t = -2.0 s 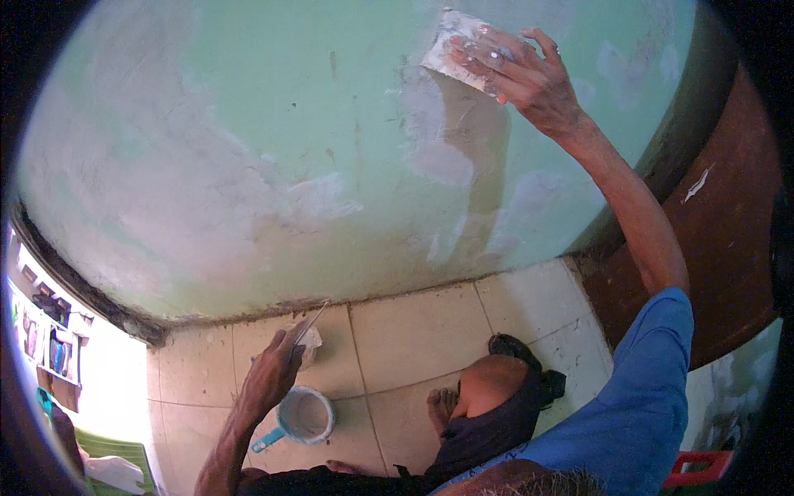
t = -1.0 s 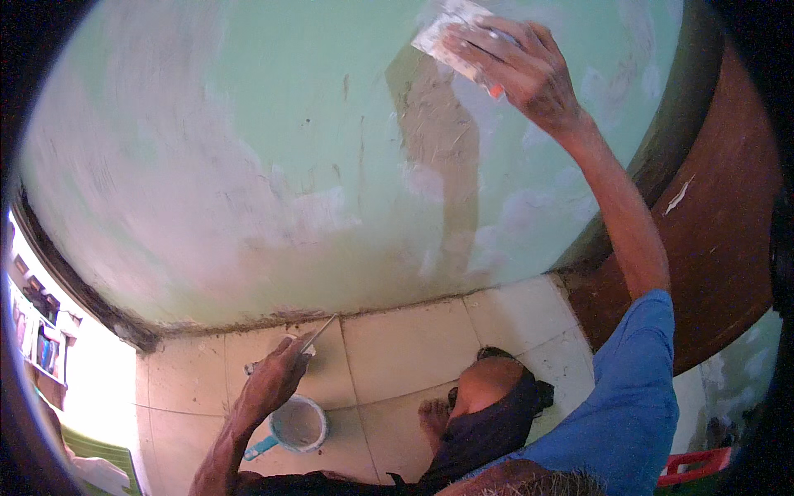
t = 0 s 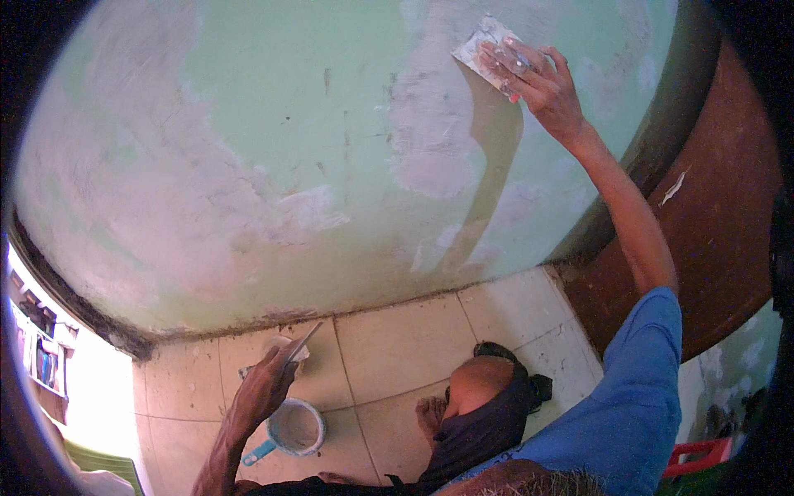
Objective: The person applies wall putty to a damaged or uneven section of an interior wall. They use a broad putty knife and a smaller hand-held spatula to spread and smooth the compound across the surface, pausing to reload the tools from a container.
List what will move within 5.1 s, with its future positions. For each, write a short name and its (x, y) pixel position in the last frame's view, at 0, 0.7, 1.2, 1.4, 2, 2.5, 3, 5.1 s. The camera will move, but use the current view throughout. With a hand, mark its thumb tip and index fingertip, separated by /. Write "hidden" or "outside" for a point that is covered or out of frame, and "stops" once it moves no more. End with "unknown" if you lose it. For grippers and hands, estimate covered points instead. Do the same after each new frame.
broad putty knife with teal and black handle: (294, 353) (280, 349) (280, 349) (284, 348) (282, 351) (279, 356) (260, 355) (279, 463)
small rectangular spatula with orange grip: (495, 56) (550, 118) (521, 34) (502, 46) (526, 98) (443, 169) (377, 321) (338, 416)
left hand: (295, 371)/(295, 348) (280, 373)/(281, 348) (279, 372)/(282, 349) (282, 370)/(284, 347) (277, 371)/(280, 359) (278, 372)/(279, 356) (258, 372)/(262, 370) (281, 468)/(290, 468)
right hand: (520, 73)/(490, 58) (554, 138)/(552, 106) (506, 48)/(529, 20) (481, 66)/(500, 27) (505, 110)/(526, 81) (435, 184)/(436, 151) (385, 327)/(380, 316) (333, 418)/(338, 418)

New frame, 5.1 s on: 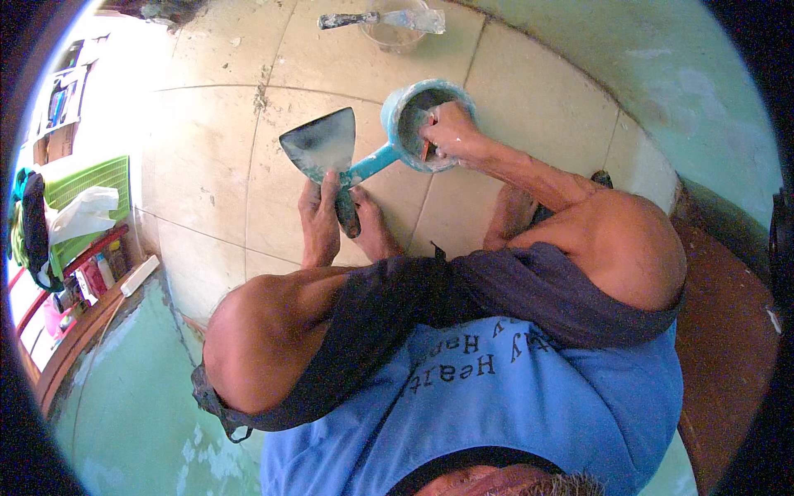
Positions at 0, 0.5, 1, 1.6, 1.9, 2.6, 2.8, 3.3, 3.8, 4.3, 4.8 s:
broad putty knife with teal and black handle: (329, 165) (305, 161) (401, 98) (412, 105) (422, 108) (432, 119) (440, 121) (435, 117) (432, 121) (411, 90) (433, 79)
small rectangular spatula with orange grip: (431, 136) (462, 108) (503, 31) (513, 60) (528, 32) (522, 39) (505, 67) (477, 53) (515, 47) (514, 75) (501, 87)
left hand: (329, 173)/(339, 175) (305, 160)/(314, 157) (396, 94)/(402, 105) (418, 109)/(425, 104) (421, 118)/(424, 112) (430, 121)/(433, 129) (438, 117)/(442, 126) (438, 120)/(437, 118) (432, 127)/(431, 124) (413, 101)/(413, 98) (433, 101)/(430, 78)
right hand: (423, 135)/(428, 138) (481, 117)/(476, 112) (531, 50)/(526, 32) (553, 56)/(547, 51) (566, 48)/(558, 32) (536, 57)/(544, 36) (526, 76)/(531, 67) (503, 71)/(500, 62) (535, 62)/(511, 35) (530, 81)/(524, 62) (524, 87)/(513, 93)

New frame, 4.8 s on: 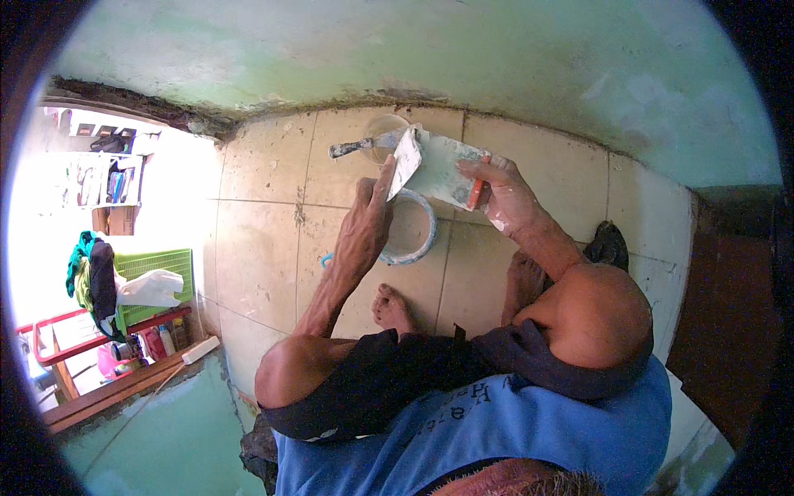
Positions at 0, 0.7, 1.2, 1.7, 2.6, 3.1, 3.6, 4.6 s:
broad putty knife with teal and black handle: (393, 182) (401, 210) (386, 199) (332, 175) (345, 135) (334, 130) stops
small rectangular spatula with orange grip: (448, 171) (457, 153) (469, 151) (511, 176) (695, 171) (722, 155) (688, 105) (717, 124)
left hand: (397, 201)/(392, 182) (391, 202)/(405, 219) (387, 194)/(396, 201) (331, 173)/(337, 181) (344, 134)/(349, 140) (332, 127)/(339, 137) (334, 127)/(338, 135) (332, 133)/(338, 139)
right hand: (466, 163)/(464, 172) (490, 166)/(470, 155) (498, 178)/(470, 157) (525, 185)/(519, 175) (691, 177)/(690, 166) (720, 156)/(721, 151) (671, 108)/(710, 114) (701, 130)/(728, 127)

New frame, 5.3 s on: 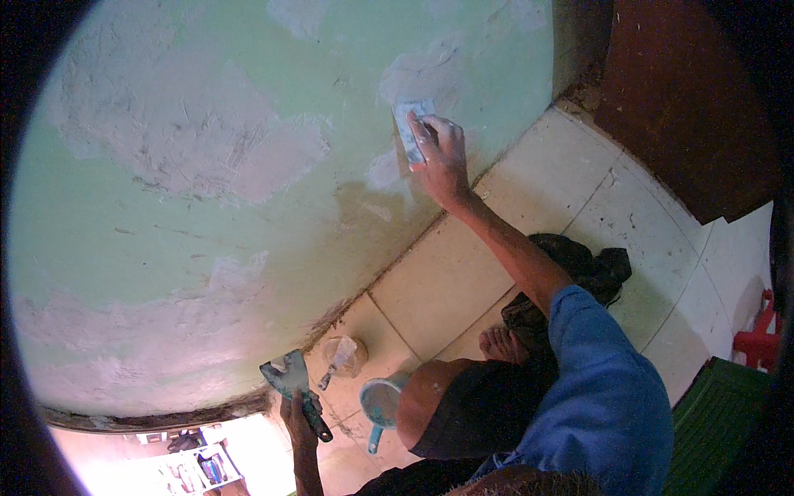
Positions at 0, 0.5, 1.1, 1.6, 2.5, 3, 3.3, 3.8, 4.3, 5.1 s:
small rectangular spatula with orange grip: (417, 131) (406, 141) (454, 88) (435, 108) (445, 89) (435, 94) (465, 122) (454, 112) (468, 95) (535, 31)
right hand: (418, 152)/(414, 111) (419, 160)/(406, 116) (439, 124)/(452, 85) (438, 127)/(432, 91) (437, 123)/(442, 79) (445, 114)/(430, 83) (469, 140)/(454, 104) (472, 122)/(451, 92) (477, 116)/(458, 90) (530, 48)/(541, 25)

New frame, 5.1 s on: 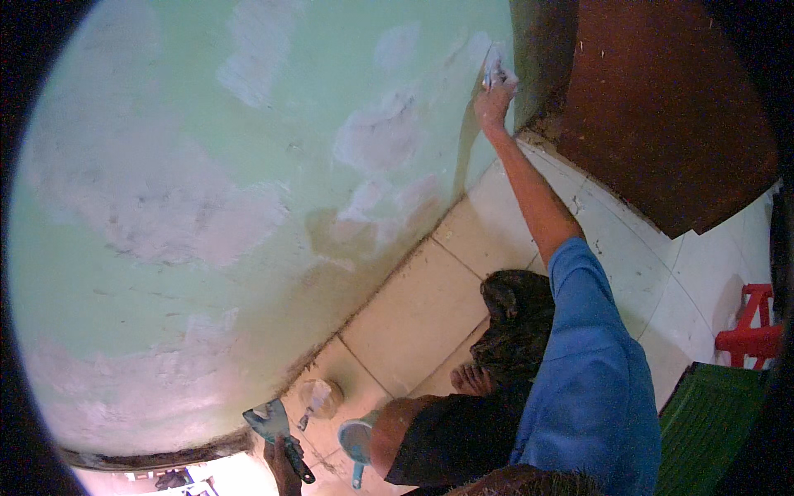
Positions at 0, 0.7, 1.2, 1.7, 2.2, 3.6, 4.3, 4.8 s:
broad putty knife with teal and black handle: (279, 439) (282, 448) (285, 436) (285, 424) (282, 424) (294, 457) (301, 451) (296, 439)
small rectangular spatula with orange grip: (493, 67) (485, 75) (479, 119) (451, 95) outside outside outside hidden
left hand: (277, 432)/(283, 430) (280, 440)/(285, 439) (281, 434)/(287, 432) (280, 422)/(287, 423) (278, 421)/(286, 421) (294, 461)/(292, 449) (300, 453)/(299, 442) (292, 440)/(296, 437)
right hand: (488, 85)/(499, 60) (494, 91)/(496, 78) (482, 131)/(480, 126) (458, 118)/(451, 107) outside unknown

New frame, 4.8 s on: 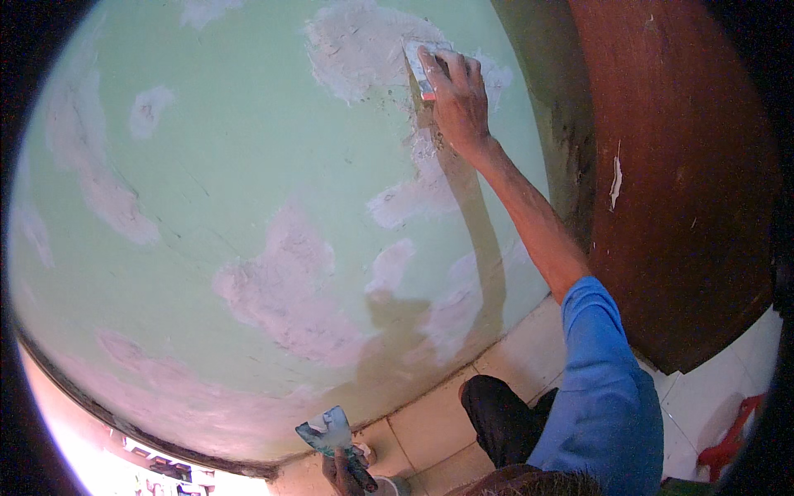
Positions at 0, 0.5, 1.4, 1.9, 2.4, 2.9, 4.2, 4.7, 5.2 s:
small rectangular spatula with orange grip: (428, 68) (423, 86) (443, 66) (451, 33) (384, 112) (360, 66) (373, 42) (347, 61) hidden
right hand: (426, 93)/(422, 51) (423, 110)/(419, 67) (449, 100)/(444, 66) (449, 61)/(446, 28) (394, 113)/(376, 82) (361, 94)/(352, 58) (379, 30)/(385, 7) (349, 58)/(351, 35) (414, 5)/outside

